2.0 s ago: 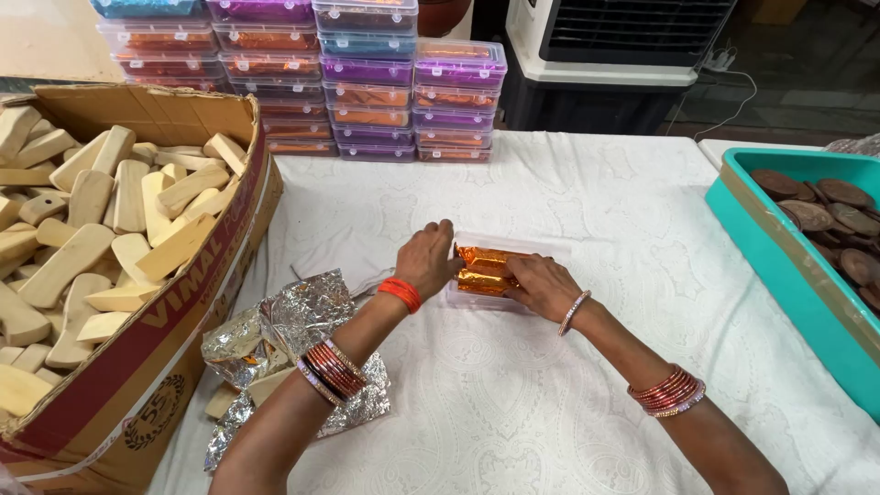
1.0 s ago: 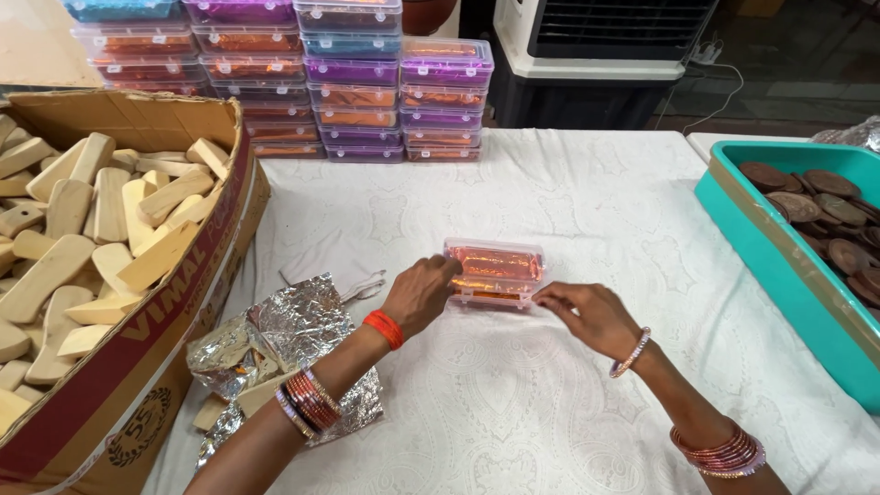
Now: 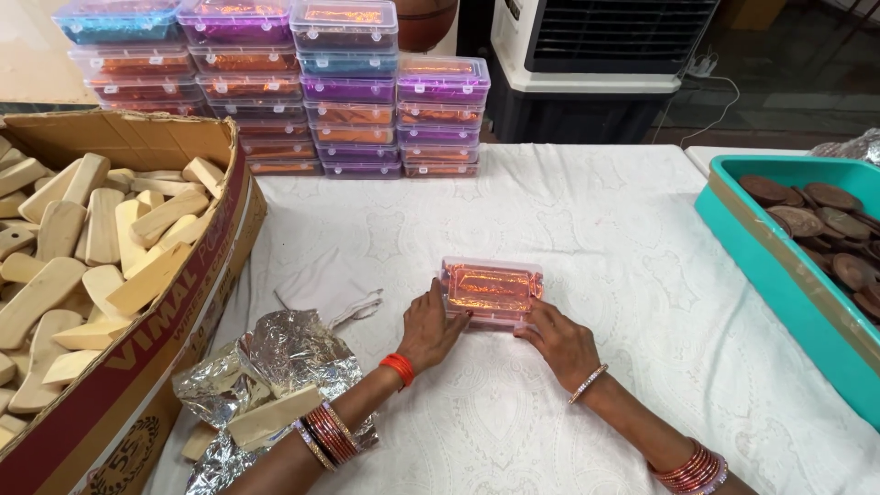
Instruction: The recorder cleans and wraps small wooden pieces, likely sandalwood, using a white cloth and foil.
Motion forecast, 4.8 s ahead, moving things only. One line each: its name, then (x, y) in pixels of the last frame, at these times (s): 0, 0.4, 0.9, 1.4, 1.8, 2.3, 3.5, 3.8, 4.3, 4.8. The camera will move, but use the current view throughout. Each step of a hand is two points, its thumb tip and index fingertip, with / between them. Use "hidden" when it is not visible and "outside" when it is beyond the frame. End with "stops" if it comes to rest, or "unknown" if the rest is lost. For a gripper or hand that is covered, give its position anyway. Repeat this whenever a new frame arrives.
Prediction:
clear plastic box with orange foil packets: (491, 292) (493, 291) (491, 289) (486, 289) (487, 288) (485, 287) (484, 289) (483, 287) (499, 227) (468, 20)
left hand: (471, 315)/(436, 281) (473, 315)/(436, 280) (469, 316)/(433, 279) (469, 326)/(434, 281) (468, 331)/(434, 280) (465, 324)/(431, 279) (464, 325)/(457, 284) (448, 323)/(445, 277) (439, 308)/(435, 280) (442, 312)/(446, 297)
right hand: (516, 336)/(532, 315) (519, 335)/(528, 310) (519, 335)/(521, 310) (518, 332)/(521, 309) (520, 332)/(522, 310) (515, 330)/(517, 305) (510, 343)/(518, 311) (529, 326)/(519, 293) (556, 252)/(543, 235) (510, 55)/(507, 32)

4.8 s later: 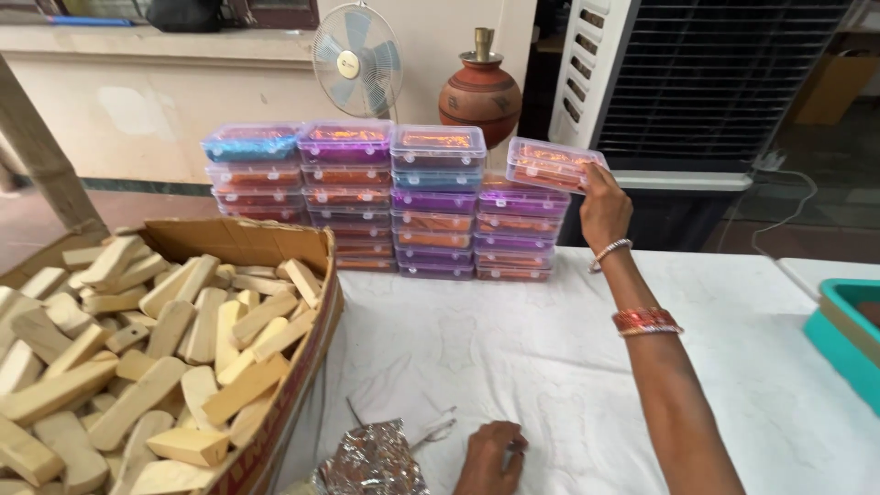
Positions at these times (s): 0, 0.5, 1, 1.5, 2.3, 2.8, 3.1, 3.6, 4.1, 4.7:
clear plastic box with orange foil packets: (554, 165) (524, 171) (522, 172) (538, 170) stops
left hand: (516, 456)/(520, 437) (520, 459)/(524, 444) (520, 459)/(525, 451) (520, 462)/(524, 454) (523, 463)/(529, 456) stops
right hand: (587, 183)/(585, 163) (560, 185)/(556, 167) (550, 193)/(554, 168) (485, 181)/(494, 135) (474, 178)/(486, 128) (482, 186)/(485, 128) (482, 180)/(491, 126) (479, 183)/(489, 136) (463, 192)/(465, 147) (476, 168)/(472, 144)

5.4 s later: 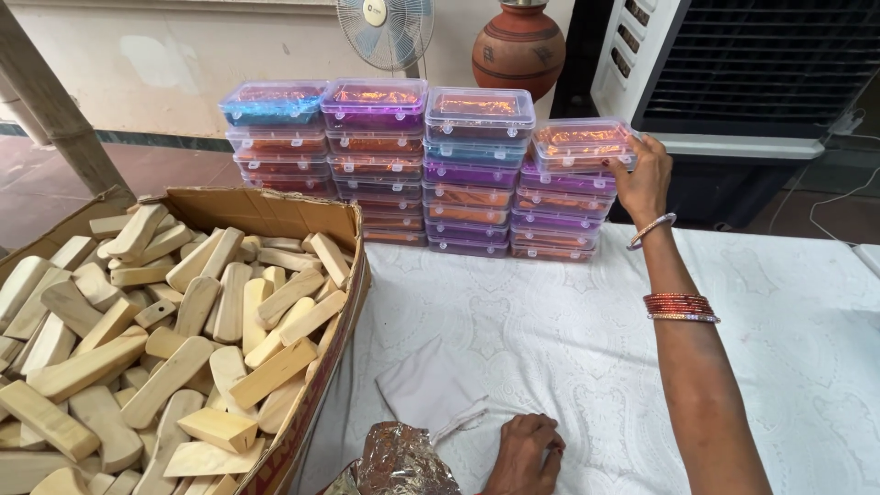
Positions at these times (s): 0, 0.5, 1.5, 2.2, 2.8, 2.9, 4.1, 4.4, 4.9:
silver and orange foil sheet: (399, 462) (399, 462) (399, 462) (399, 462) outside outside outside outside outside
left hand: (551, 456)/(559, 450) (552, 454)/(560, 446) (474, 459)/(469, 452) outside/(426, 468) outside outside outside outside outside/(380, 493)
right hand: (605, 163)/(629, 137) (597, 165)/(623, 136) outside/(550, 493) outside outside outside outside outside (545, 475)/(526, 445)

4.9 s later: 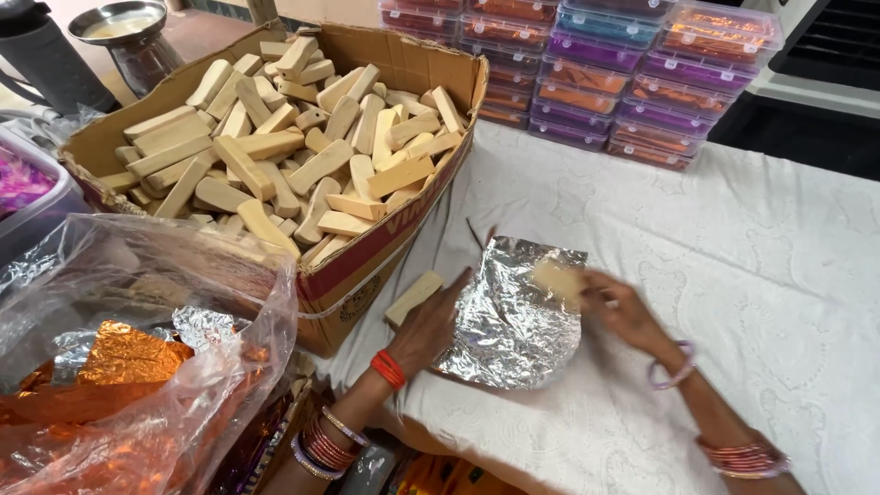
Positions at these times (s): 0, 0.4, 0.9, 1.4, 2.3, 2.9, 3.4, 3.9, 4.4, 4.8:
silver and orange foil sheet: (512, 313) (525, 349) (533, 343) (556, 346) (511, 327) (472, 284) (461, 271) (446, 275) (454, 270) (463, 298)
flat pale wooden piece: (561, 282) (589, 286) (624, 292) stops
narrow pale wooden piece: (413, 297) (413, 297) (436, 279) (593, 262) stops
thick pale wooden piece: hidden hidden hidden hidden hidden hidden hidden (439, 75) (440, 291) (483, 266)
left hand: (448, 314)/(464, 267) (495, 350)/(514, 309) (498, 342)/(507, 309) (516, 347)/(527, 331) (460, 311)/(476, 269) (423, 278)/(422, 255) (423, 277)/(418, 255) (421, 279)/(427, 255) stops
right hand: (585, 295)/(574, 276) (563, 276)/(553, 256) (461, 277)/(443, 263) (459, 165)/(443, 145) (425, 179)/(425, 161) (441, 173)/(442, 147) (449, 150)/(439, 127) (449, 108)/(432, 101) (472, 308)/(461, 287) (487, 299)/(475, 284)

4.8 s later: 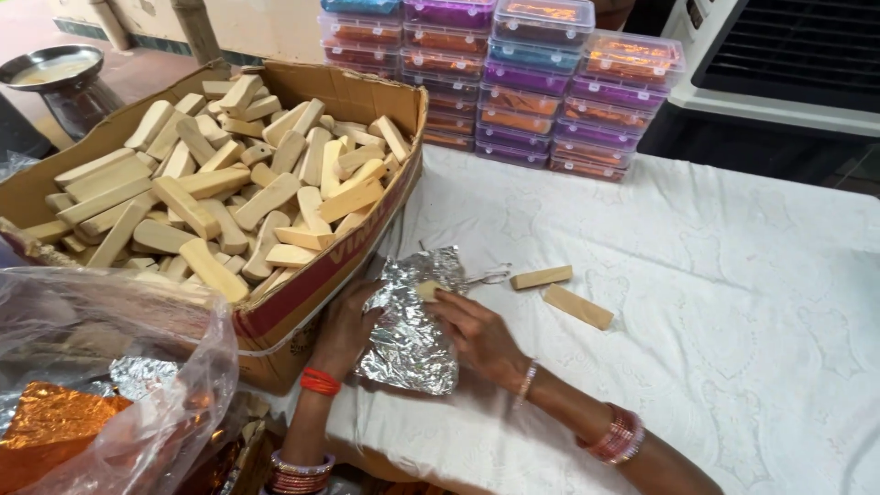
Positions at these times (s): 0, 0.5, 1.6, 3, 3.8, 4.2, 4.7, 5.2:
flat pale wooden piece: (577, 307) (577, 307) (577, 307) (610, 289) (585, 324) (609, 319) (609, 310) (596, 307)
thick pale wooden piece: (432, 292) hidden hidden (447, 345) stops
small white cloth: (470, 254) (470, 254) (485, 214) (485, 251) (568, 287) (574, 304) (571, 313) (569, 302)
left hand: (380, 310)/(383, 281) (451, 312)/(439, 274) (433, 209)/(421, 200) (498, 266)/(504, 260) (548, 298)/(574, 291) (574, 313)/(594, 313) (572, 312)/(603, 318) (569, 308)/(593, 303)
right hand: (443, 322)/(429, 309) (462, 302)/(458, 272) (502, 205)/(501, 195) (596, 303)/(606, 290) (580, 348)/(605, 302) (605, 336)/(649, 298) (610, 337)/(642, 301) (599, 342)/(623, 302)

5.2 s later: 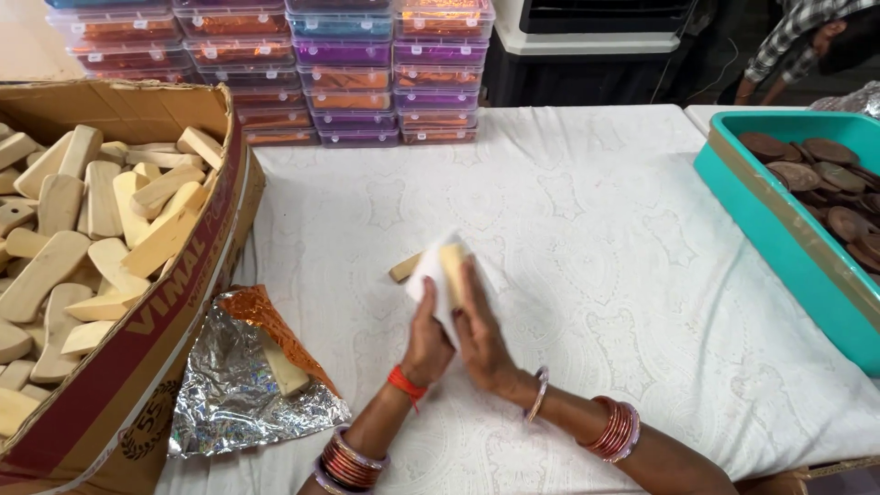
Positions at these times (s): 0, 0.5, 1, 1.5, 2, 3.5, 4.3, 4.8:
flat pale wooden piece: (455, 274) (473, 266) (495, 263) (503, 260) (497, 258) (435, 306) (479, 257) (483, 256)
small white cloth: (435, 275) (454, 293) (467, 309) (476, 320) (471, 317) (426, 266) (463, 318) (456, 303)
left hand: (432, 282)/(459, 269) (453, 294)/(482, 288) (464, 305)/(487, 301) (470, 310)/(499, 308) (466, 309)/(490, 304) (399, 272)/(428, 258) (449, 307)/(477, 301) (442, 296)/(471, 291)
right hand: (466, 306)/(477, 262) (480, 294)/(496, 254) (494, 281)/(512, 242) (501, 278)/(521, 239) (493, 278)/(511, 238) (441, 332)/(446, 282) (476, 285)/(485, 248) (477, 285)/(492, 242)

